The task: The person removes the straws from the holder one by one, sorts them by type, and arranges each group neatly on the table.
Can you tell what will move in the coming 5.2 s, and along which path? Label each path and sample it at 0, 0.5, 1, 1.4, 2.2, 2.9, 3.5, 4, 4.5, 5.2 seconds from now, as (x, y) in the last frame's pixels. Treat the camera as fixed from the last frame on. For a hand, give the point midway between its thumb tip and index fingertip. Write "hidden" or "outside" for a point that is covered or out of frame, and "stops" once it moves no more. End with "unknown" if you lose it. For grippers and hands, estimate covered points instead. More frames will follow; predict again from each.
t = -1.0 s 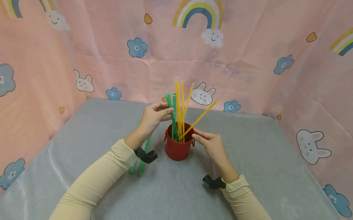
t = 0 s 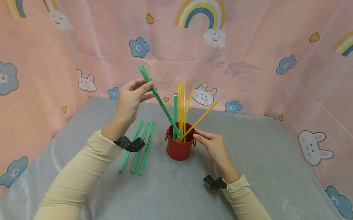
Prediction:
green wrapped straw: (160, 101) (141, 99) (133, 110) (132, 118) (126, 134) (123, 142) (123, 145) (123, 146) (132, 129) (132, 129)
left hand: (158, 83) (141, 80) (136, 90) (138, 96) (142, 112) (139, 122) (140, 126) (140, 127) (138, 126) (158, 113)

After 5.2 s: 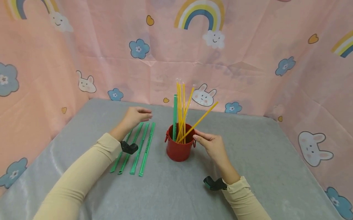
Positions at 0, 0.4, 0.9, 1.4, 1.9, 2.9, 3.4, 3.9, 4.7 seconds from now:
green wrapped straw: (175, 117) (175, 117) (175, 117) (175, 118) (174, 116) (164, 101) (150, 101) (137, 114) (122, 126)
left hand: (157, 113) (170, 112) (179, 111) (182, 112) (181, 109) (167, 88) (152, 86) (142, 97) (134, 109)

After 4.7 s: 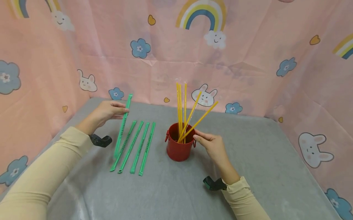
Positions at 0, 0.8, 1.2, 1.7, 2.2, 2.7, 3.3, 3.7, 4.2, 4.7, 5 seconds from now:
green wrapped straw: (123, 125) (115, 142) (116, 144) stops
left hand: (134, 109) (130, 125) (131, 128) (132, 130) (131, 130) (128, 126) (143, 113) (156, 115) (167, 120) (174, 123) (177, 125)

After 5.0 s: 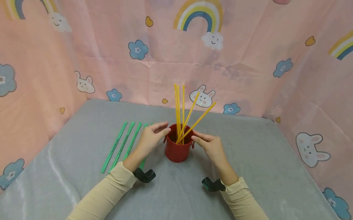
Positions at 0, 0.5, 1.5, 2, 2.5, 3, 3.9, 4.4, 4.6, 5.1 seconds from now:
yellow straw in clear wrapper: (196, 123) (196, 123) (196, 123) (196, 123) (197, 121) (202, 116) (223, 107) (216, 128) (213, 138) (209, 150)
right hand: (197, 133) (197, 133) (202, 125) (202, 121) (202, 119) (209, 110) (230, 99) (222, 115) (220, 123) (213, 135)

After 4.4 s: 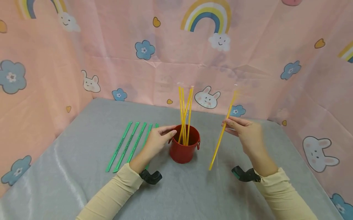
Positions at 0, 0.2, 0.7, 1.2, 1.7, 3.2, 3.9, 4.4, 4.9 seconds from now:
yellow straw in clear wrapper: (223, 130) (219, 140) (214, 151) (209, 158) (209, 159) stops
right hand: (228, 117) (226, 124) (218, 136) (211, 144) (210, 146) (212, 138) (205, 122) (200, 117) (196, 116)

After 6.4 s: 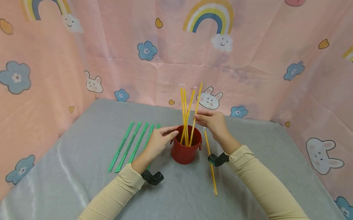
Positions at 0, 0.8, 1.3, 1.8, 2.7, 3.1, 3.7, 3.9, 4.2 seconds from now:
yellow straw in clear wrapper: (196, 115) (204, 110) (216, 100) (234, 96) (227, 135) (224, 147) (219, 156) (218, 158) (218, 159)
right hand: (200, 113) (208, 105) (221, 96) (237, 94) (232, 126) (228, 135) (221, 146) (220, 148) (219, 149)

